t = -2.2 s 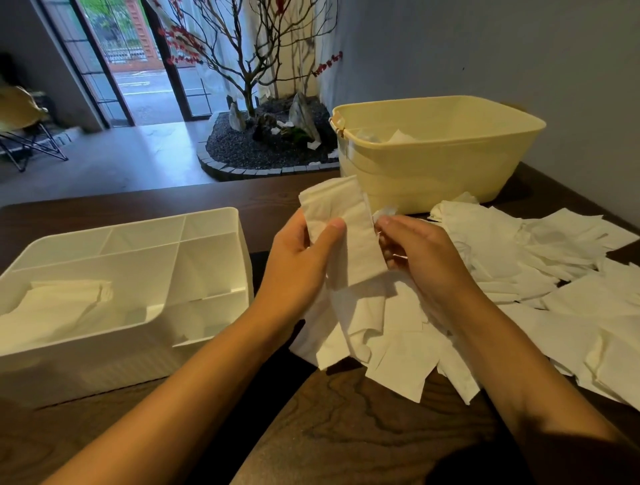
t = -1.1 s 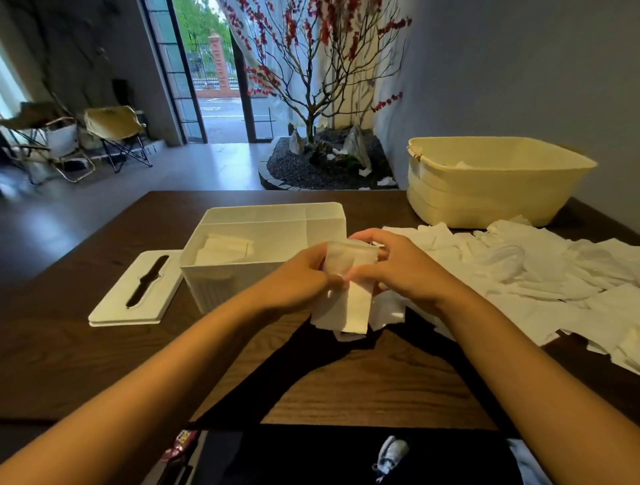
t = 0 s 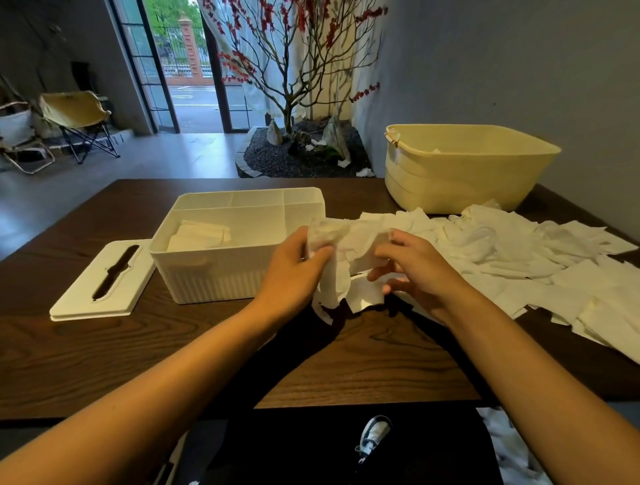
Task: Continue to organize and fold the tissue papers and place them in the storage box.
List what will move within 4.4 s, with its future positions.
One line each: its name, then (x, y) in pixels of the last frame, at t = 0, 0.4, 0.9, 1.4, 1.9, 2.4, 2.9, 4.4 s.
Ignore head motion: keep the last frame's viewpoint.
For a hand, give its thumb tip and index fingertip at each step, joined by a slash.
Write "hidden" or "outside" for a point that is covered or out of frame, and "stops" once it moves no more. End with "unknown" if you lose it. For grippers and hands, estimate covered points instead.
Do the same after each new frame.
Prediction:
stack of folded white tissues: (345, 255) (374, 249) (382, 244) (355, 264) (253, 297) (260, 296) (264, 295) (216, 190)
left hand: (329, 243)/(336, 227) (351, 243)/(360, 234) (375, 243)/(380, 231) (340, 272)/(353, 255) (234, 310)/(244, 272) (241, 302)/(238, 273) (247, 297)/(254, 277) (188, 200)/(191, 189)
right hand: (371, 249)/(364, 248) (406, 218)/(388, 243) (401, 247)/(400, 247) (373, 264)/(366, 256) (276, 293)/(265, 286) (281, 292)/(274, 269) (275, 290)/(268, 267) (239, 190)/(219, 179)

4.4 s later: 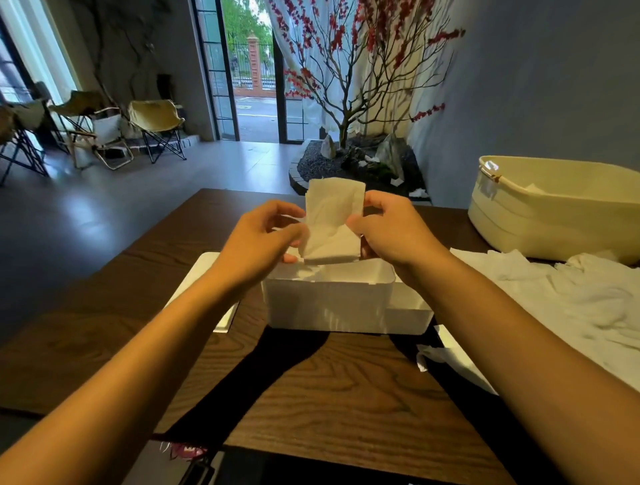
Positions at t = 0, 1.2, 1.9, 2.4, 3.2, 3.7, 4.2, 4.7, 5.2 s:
stack of folded white tissues: (332, 222) (288, 255) (289, 274) (307, 262) stops
bunch of white tissues: hidden hidden hidden hidden (532, 295) (532, 295) (527, 314) (523, 298) (516, 304)
left hand: (302, 229)/(307, 217) (269, 232)/(278, 223) (268, 233)/(280, 224) (295, 223)/(299, 211) (528, 310)/(509, 271) (513, 301)/(489, 285) (531, 360)/(514, 308) (509, 306)/(492, 290) (499, 316)/(486, 294)
right hand: (354, 224)/(338, 211) (290, 242)/(294, 225) (275, 278)/(277, 274) (329, 234)/(320, 236) (538, 281)/(529, 279) (505, 285)/(500, 270) (505, 290)/(496, 278) (532, 305)/(502, 279) (498, 310)/(491, 284)

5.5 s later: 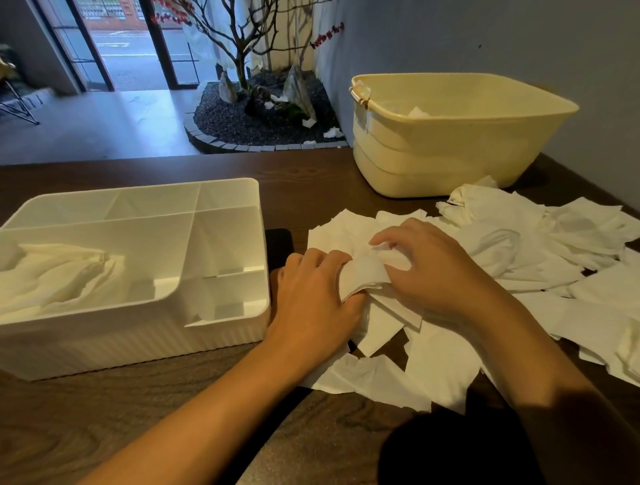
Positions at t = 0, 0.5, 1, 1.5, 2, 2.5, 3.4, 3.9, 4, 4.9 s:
bunch of white tissues: (370, 268) (374, 257) (374, 251) (416, 207) (385, 263) (400, 223) (364, 246) (359, 252) (358, 252) (362, 230)
left hand: (365, 282)/(355, 256) (359, 268)/(355, 255) (363, 276)/(357, 224) (366, 216)/(360, 177) (380, 284)/(350, 217) (355, 252)/(374, 211) (332, 243)/(345, 232) (312, 231)/(327, 223) (316, 234)/(327, 222) (337, 249)/(310, 212)
right hand: (368, 266)/(367, 236) (385, 238)/(379, 220) (375, 260)/(368, 212) (424, 200)/(439, 167) (378, 283)/(371, 236) (408, 228)/(406, 190) (390, 278)/(362, 211) (383, 285)/(370, 227) (381, 278)/(367, 230) (412, 214)/(410, 205)

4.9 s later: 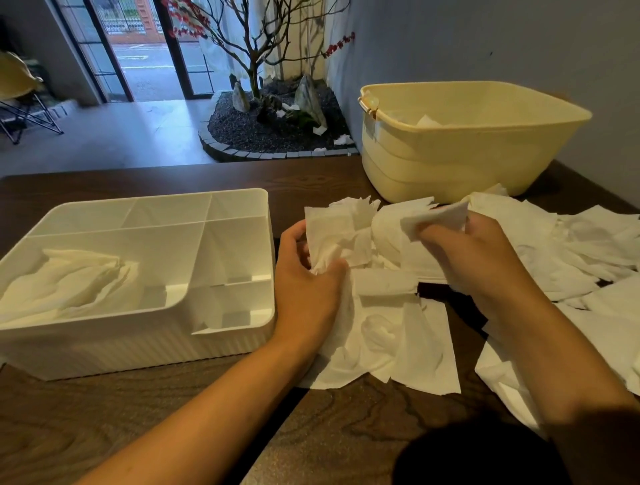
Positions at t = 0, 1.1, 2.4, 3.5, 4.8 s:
bunch of white tissues: (368, 240) (370, 245) (393, 239) (387, 232) (385, 244)
left hand: (344, 257)/(318, 220) (337, 234)/(335, 234) (364, 221)/(358, 217) (350, 220)/(351, 227) (382, 244)/(377, 202)
right hand: (419, 223)/(417, 215) (398, 249)/(395, 230) (434, 212)/(441, 204) (431, 216)/(436, 190) (389, 229)/(395, 214)

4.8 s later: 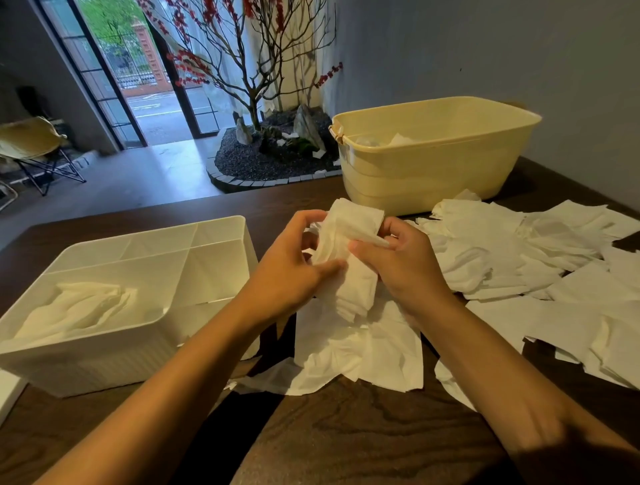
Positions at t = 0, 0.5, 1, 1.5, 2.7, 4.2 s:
bunch of white tissues: (348, 255) (300, 297) (188, 372) (174, 379) (201, 387) (245, 350)
left hand: (344, 256)/(336, 219) (288, 301)/(307, 234) (169, 391)/(154, 349) (159, 409)/(153, 360) (179, 397)/(184, 370) (254, 345)/(260, 333)
right hand: (352, 241)/(355, 227) (305, 324)/(291, 243) (205, 372)/(202, 348) (205, 386)/(190, 331) (229, 395)/(206, 347) (257, 326)/(228, 314)

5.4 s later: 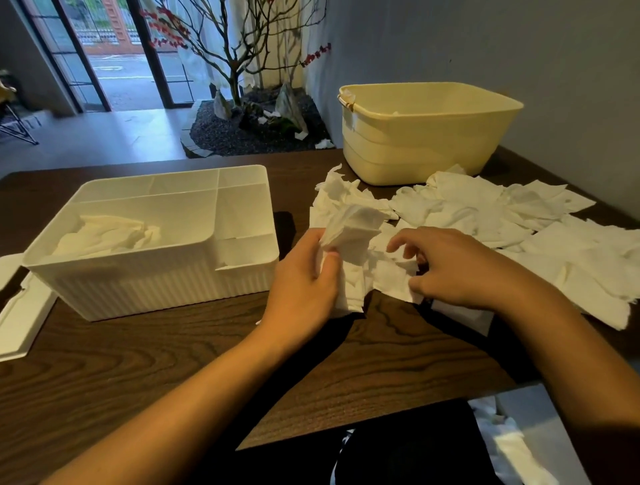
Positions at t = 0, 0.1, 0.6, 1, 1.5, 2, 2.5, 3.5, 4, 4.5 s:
bunch of white tissues: (345, 250) (360, 241) (375, 239) (339, 220) (325, 251) (310, 251) (299, 240) (340, 267) (260, 283) (217, 304)
single folded white tissue: (466, 314) (466, 314) (444, 284) (383, 245) (323, 371) (321, 381) (344, 278) hidden hidden hidden
left hand: (336, 242)/(343, 228) (348, 236)/(355, 221) (362, 231)/(371, 219) (328, 214)/(339, 208) (307, 238)/(318, 229) (293, 241)/(300, 232) (286, 237)/(291, 225) (326, 272)/(340, 239) (248, 283)/(246, 255) (203, 300)/(195, 273)
right hand: (410, 281)/(381, 245) (422, 292)/(402, 262) (436, 284)/(417, 273) (381, 202)/(361, 186) (320, 255)/(328, 227) (315, 338)/(328, 323) (342, 273)/(331, 239) (338, 268)/(323, 189) (270, 274)/(250, 245) (226, 295)/(211, 267)

